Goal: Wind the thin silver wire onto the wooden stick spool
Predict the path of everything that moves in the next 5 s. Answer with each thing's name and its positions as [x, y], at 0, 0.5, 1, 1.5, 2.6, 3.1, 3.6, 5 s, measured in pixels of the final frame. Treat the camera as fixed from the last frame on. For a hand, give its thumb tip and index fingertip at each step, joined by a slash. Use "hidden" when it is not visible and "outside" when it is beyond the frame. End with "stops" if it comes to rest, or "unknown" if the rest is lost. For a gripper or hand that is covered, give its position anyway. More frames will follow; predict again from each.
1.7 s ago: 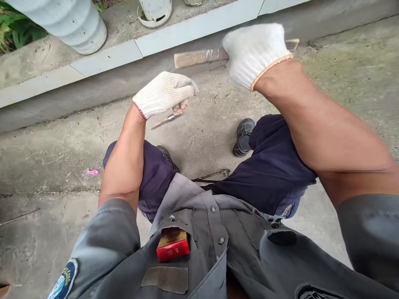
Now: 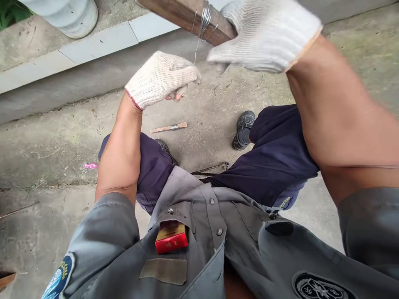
wooden stick spool: [201, 18] [201, 17] [201, 16] [215, 105] [209, 100] [220, 43] [200, 65] [221, 78]
thin silver wire: [196, 53] [202, 88] [199, 53] [205, 92] [203, 91] [200, 72] [205, 79] [198, 83]
left hand: [196, 73]/[199, 85] [194, 83]/[191, 90] [196, 78]/[194, 88] [196, 83]/[192, 91] [196, 84]/[193, 91] [196, 80]/[195, 87] [194, 82]/[193, 89] [188, 77]/[188, 86]

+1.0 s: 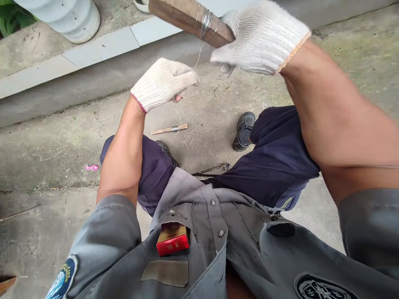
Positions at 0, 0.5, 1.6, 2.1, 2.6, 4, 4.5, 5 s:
wooden stick spool: [201, 22] [215, 107] [209, 102] [219, 47] [200, 68] [220, 81] [226, 15] [222, 14]
thin silver wire: [199, 56] [205, 94] [203, 93] [200, 75] [205, 81] [198, 85] [192, 47] [200, 93]
right hand: [218, 63]/[227, 59] [238, 95]/[236, 98] [227, 100]/[228, 97] [243, 57]/[236, 56] [219, 89]/[227, 82] [245, 78]/[239, 79] [223, 41]/[234, 39] unknown

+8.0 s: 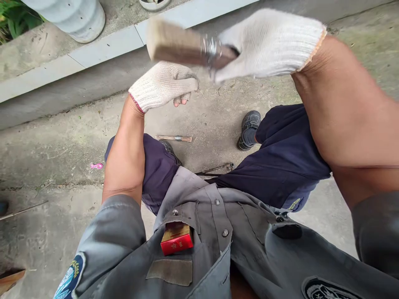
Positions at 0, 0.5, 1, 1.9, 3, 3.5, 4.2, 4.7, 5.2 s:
wooden stick spool: [199, 50] [223, 65] [198, 76] [204, 87] [199, 77] [221, 61] [203, 51] [213, 93] [205, 67]
thin silver wire: [204, 73] [205, 83] [204, 85] hidden [203, 83] [206, 81] [202, 72] [202, 92] [198, 84]
left hand: [197, 86]/[198, 94] [198, 91]/[196, 99] [197, 97]/[196, 106] unknown
right hand: [215, 83]/[225, 77] [251, 69]/[244, 66] [222, 87]/[230, 89] [215, 85]/[223, 84] [216, 80]/[227, 74] [247, 65]/[244, 63] [221, 64]/[226, 57] [229, 92]/[225, 91] [222, 78]/[223, 74]

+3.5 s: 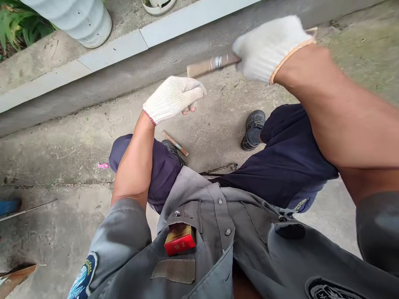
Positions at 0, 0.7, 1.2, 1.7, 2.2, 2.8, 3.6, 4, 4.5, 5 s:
wooden stick spool: [223, 61] [206, 53] [216, 94] [207, 69] [208, 136] [196, 85] [207, 121] [201, 70] [213, 106] [207, 39]
thin silver wire: [209, 81] [204, 74] [205, 92] [201, 85] [208, 136] [194, 104] [210, 122] [198, 96] [201, 109] [207, 55]
left hand: [201, 91]/[204, 100] [204, 93]/[199, 107] [196, 90]/[195, 101] [201, 99]/[198, 110] [201, 131]/[199, 138] [197, 121]/[197, 127] [201, 127]/[202, 132] [200, 119]/[202, 127] [193, 108]/[187, 120] [204, 76]/[201, 92]
right hand: [250, 65]/[247, 63] [224, 65]/[228, 58] [232, 92]/[228, 91] [225, 78]/[225, 75] [228, 134]/[227, 129] [213, 95]/[214, 91] [220, 136]/[228, 128] [215, 81]/[225, 79] [230, 102]/[229, 101] [215, 58]/[226, 55]

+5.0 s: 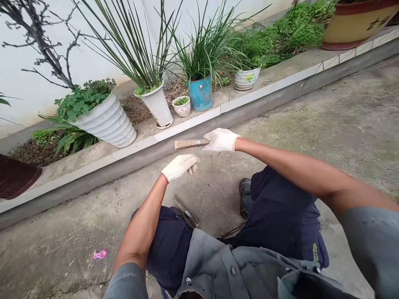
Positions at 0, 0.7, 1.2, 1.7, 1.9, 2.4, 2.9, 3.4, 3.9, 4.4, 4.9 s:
wooden stick spool: [196, 142] [202, 164] [200, 142] [208, 163] [207, 165] [206, 141] [211, 170] [207, 144] [207, 143] [206, 141] [214, 152]
thin silver wire: [198, 150] [198, 160] [196, 148] [202, 161] [204, 161] [201, 151] [209, 166] [202, 152] [205, 162] [203, 149] [205, 155]
left hand: [198, 160]/[199, 167] [195, 156]/[190, 163] [197, 154]/[197, 161] [197, 160]/[196, 167] [199, 161]/[197, 167] [203, 164]/[204, 170] [204, 164]/[201, 170] [203, 162]/[203, 169] [202, 161]/[201, 166] [206, 157]/[208, 164] [201, 158]/[201, 162]
right hand: [202, 149]/[208, 146] [210, 162]/[213, 160] [205, 145]/[212, 145] [219, 160]/[220, 160] [217, 166]/[221, 164] [211, 145]/[218, 145] [225, 171]/[227, 168] [214, 148]/[219, 146] unknown

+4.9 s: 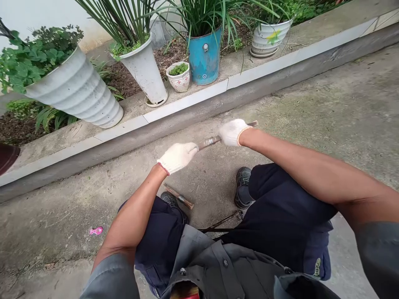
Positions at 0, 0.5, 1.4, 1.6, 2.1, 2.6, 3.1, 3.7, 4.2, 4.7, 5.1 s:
wooden stick spool: [213, 140] [203, 130] [203, 140] [207, 115] [212, 161] [208, 123] [209, 163] [206, 119] [205, 167] [208, 118] [207, 119]
thin silver wire: [203, 146] [198, 141] [200, 144] [199, 134] [199, 156] [200, 139] [197, 157] [200, 139] [197, 159] [202, 142] [199, 160]
left hand: [196, 149]/[197, 153] [194, 150]/[193, 156] [192, 148]/[191, 155] [199, 153]/[196, 162] [191, 149]/[188, 157] [199, 153]/[196, 162] [192, 150]/[189, 157] [199, 155]/[195, 164] [192, 151]/[188, 160] [202, 158]/[198, 167] [192, 151]/[188, 161]
right hand: [225, 143]/[225, 141] [210, 144]/[217, 141] [211, 155]/[217, 151] [211, 131]/[219, 130] [226, 159]/[225, 157] [215, 134]/[222, 132] [224, 163]/[225, 161] [213, 129]/[219, 128] [219, 167]/[221, 164] [216, 130]/[221, 127] unknown

